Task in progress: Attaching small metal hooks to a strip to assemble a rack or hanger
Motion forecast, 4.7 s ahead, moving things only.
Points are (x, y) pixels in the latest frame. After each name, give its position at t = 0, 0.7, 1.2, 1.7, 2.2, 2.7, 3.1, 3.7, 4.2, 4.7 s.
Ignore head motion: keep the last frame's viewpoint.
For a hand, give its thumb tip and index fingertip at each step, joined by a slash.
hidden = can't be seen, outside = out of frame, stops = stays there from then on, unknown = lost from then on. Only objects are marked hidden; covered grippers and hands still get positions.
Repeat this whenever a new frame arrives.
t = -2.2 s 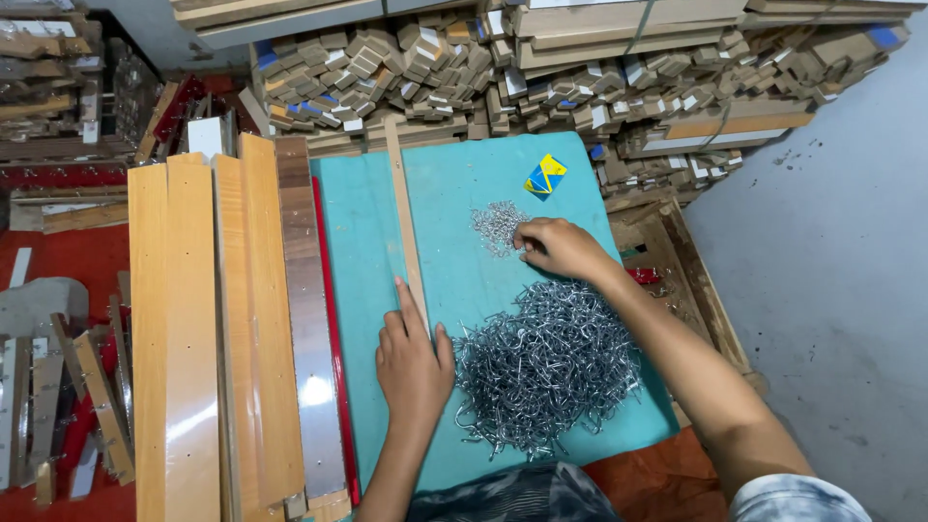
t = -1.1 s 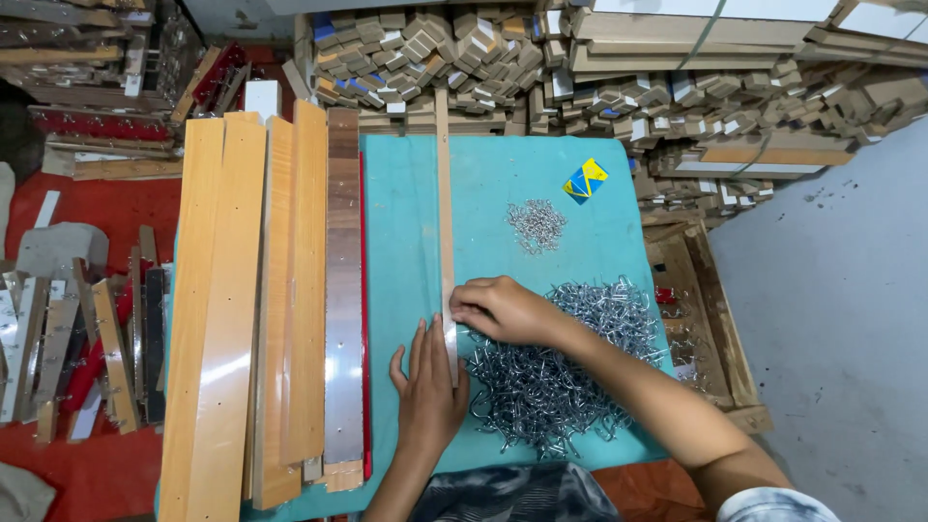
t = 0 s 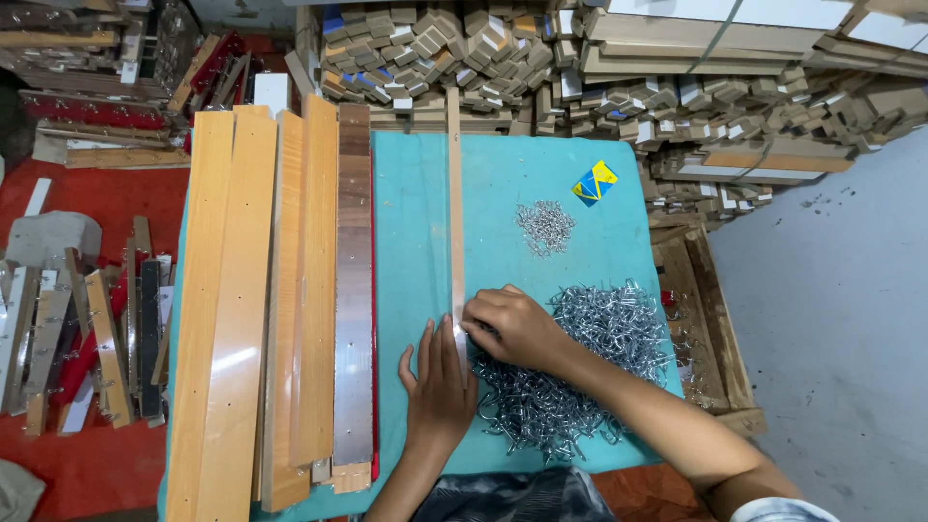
right hand: (463, 327)/(468, 325) (479, 348)/(481, 325) (490, 333)/(484, 334) (482, 328)/(499, 341) (496, 331)/(490, 334) (473, 329)/(488, 349) (484, 322)/(488, 329) (476, 346)/(494, 340) (471, 325)/(484, 350) (472, 323)/(472, 326)

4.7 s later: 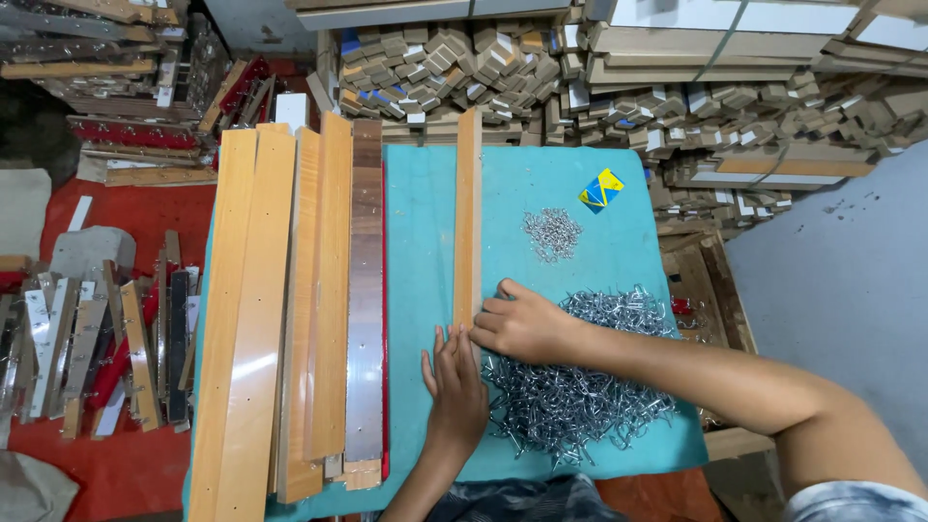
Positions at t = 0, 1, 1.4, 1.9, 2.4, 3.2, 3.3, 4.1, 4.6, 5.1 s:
left hand: (468, 376)/(464, 331) (468, 377)/(462, 327) (468, 377)/(460, 327) (466, 376)/(462, 327) (464, 378)/(461, 327) (466, 376)/(462, 330) (462, 380)/(461, 328) (465, 379)/(461, 328) (466, 377)/(462, 327) (463, 366)/(436, 327)
right hand: (481, 326)/(481, 328) (472, 330)/(481, 353) (474, 331)/(475, 328) (481, 333)/(490, 331) (475, 329)/(494, 345) (489, 327)/(492, 331) (474, 333)/(498, 343) (474, 332)/(477, 329) (478, 328)/(483, 351) (518, 297)/(516, 300)

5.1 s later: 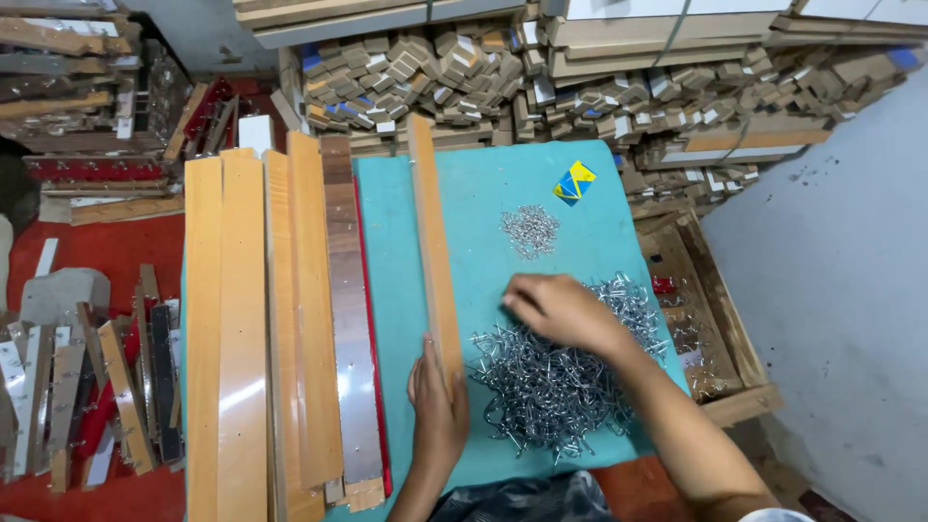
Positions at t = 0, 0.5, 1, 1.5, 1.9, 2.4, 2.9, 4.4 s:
metal wire hook: hidden (591, 296) (592, 300) (580, 297) (557, 320) (550, 317) (549, 319) (532, 331)
left hand: (459, 375)/(428, 339) (457, 386)/(426, 342) (471, 402)/(431, 355) (533, 368)/(512, 320) (568, 346)/(533, 287) (549, 337)/(524, 294) (547, 339)/(542, 323) (522, 351)/(512, 335)
right hand: (506, 301)/(505, 304) (586, 305)/(588, 291) (594, 314)/(601, 302) (586, 304)/(582, 292) (569, 325)/(565, 315) (563, 328)/(560, 316) (556, 334)/(555, 319) (529, 345)/(535, 326)

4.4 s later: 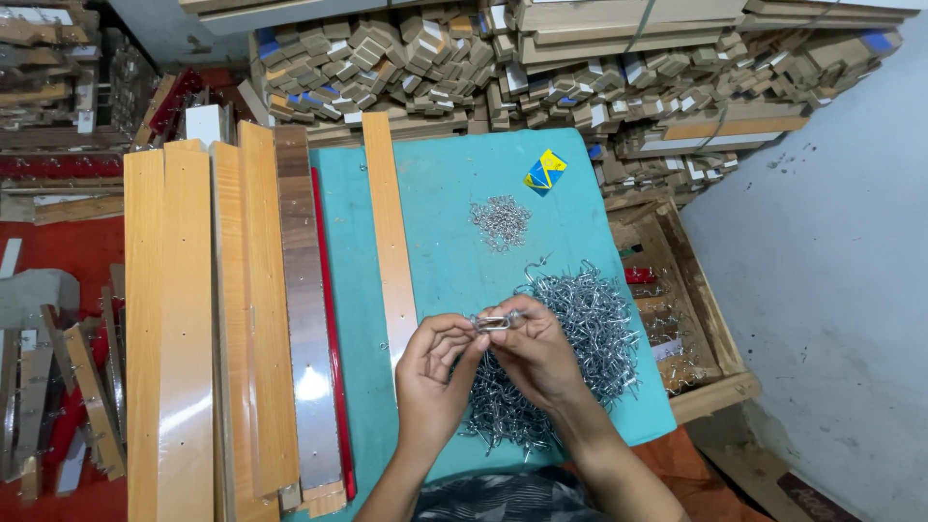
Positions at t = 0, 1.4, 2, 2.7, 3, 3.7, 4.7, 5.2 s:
metal wire hook: (494, 322) (460, 340) (397, 328) (394, 319) (391, 318) (369, 319) (393, 317) (384, 333)
metal wire hook: (480, 323) (432, 346) (362, 386) (354, 370) (353, 364) (343, 362) (360, 395) (391, 394)
left hand: (484, 343)/(473, 327) (429, 321)/(433, 304) (392, 354)/(409, 352) (386, 355)/(399, 355) (387, 355)/(399, 354) (383, 348)/(400, 348) (392, 374)/(410, 370) (422, 367)/(392, 333)
right hand: (493, 337)/(499, 316) (463, 345)/(455, 314) (407, 309)/(406, 305) (412, 308)/(412, 303) (411, 307)/(415, 302) (401, 331)/(399, 328) (418, 310)/(423, 314) (423, 381)/(401, 358)

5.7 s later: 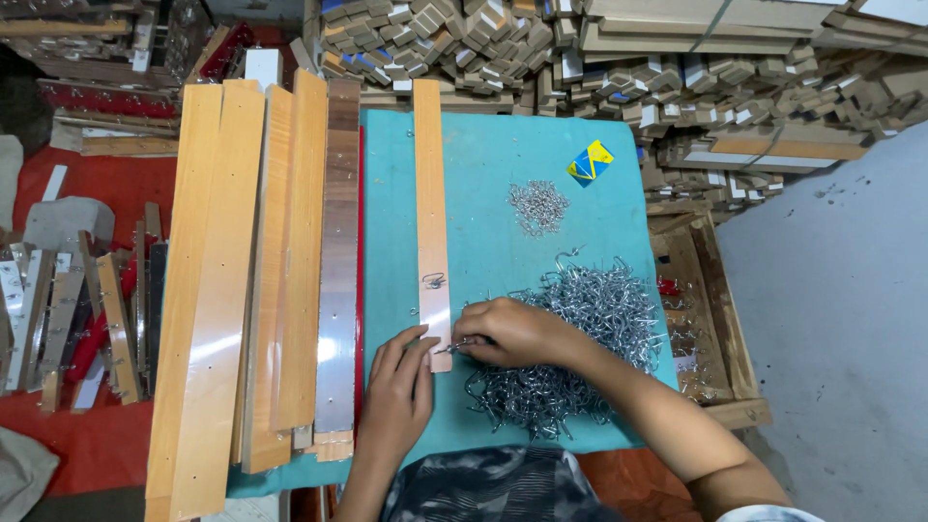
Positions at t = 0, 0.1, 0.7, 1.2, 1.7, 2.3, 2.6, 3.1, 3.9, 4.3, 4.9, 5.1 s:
light wooden strip: (432, 225) (432, 225) (431, 223) (430, 223) (431, 225) (428, 227) (427, 243) (428, 258) stops
metal wire hook: (455, 345) (455, 343) (447, 341) (436, 333) (438, 342) (440, 354) stops
metal wire hook: (566, 258) (566, 258) (566, 258) (566, 258) (566, 258) (546, 249) (541, 246) (442, 244) (437, 238) stops
left hand: (427, 360)/(439, 340) (427, 366)/(438, 344) (425, 382)/(437, 352) (424, 381)/(437, 349) (447, 387)/(408, 329) (450, 363)/(415, 309) (443, 384)/(411, 327) (458, 386)/(408, 327) (472, 353)/(440, 299) stops
right hand: (467, 348)/(464, 349) (470, 346)/(463, 349) (472, 343)/(472, 350) (468, 347)/(449, 350) (444, 353)/(443, 362) (558, 272)/(550, 254) (555, 252)/(555, 258) (442, 240)/(439, 231) (441, 236)/(445, 239) (440, 236)/(444, 237) (431, 246)/(425, 243) (430, 253)/(423, 249)

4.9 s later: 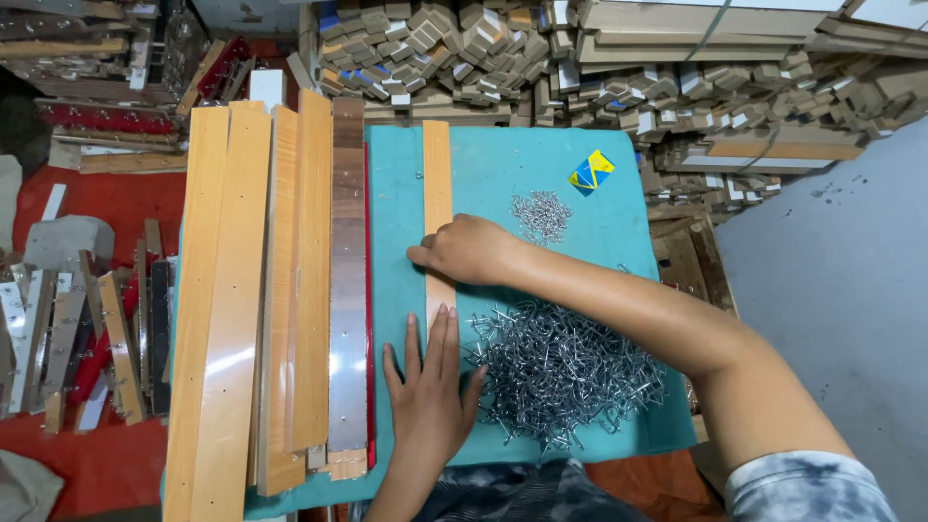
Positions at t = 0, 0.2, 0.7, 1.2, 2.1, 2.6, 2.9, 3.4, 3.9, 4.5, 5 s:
metal wire hook: hidden hidden hidden hidden (520, 280) (515, 281) (515, 276) (513, 282) (508, 289) (508, 297) (506, 306)
left hand: (485, 366)/(453, 313) (489, 365)/(454, 312) (486, 368)/(454, 315) (486, 368)/(452, 311) (508, 301)/(502, 293) (506, 290)/(501, 289) (500, 289)/(498, 288) (487, 296)/(489, 294) (477, 296)/(483, 310) (473, 293)/(474, 300) (476, 303)/(480, 302)
right hand: (439, 258)/(433, 256) (439, 266)/(432, 262) (440, 262)/(455, 259) (471, 294)/(476, 274) (528, 275)/(534, 273) (517, 302)/(517, 263) (519, 296)/(515, 270) (525, 280)/(514, 275) (520, 298)/(515, 283) (520, 306)/(518, 293) (519, 300)/(512, 305)

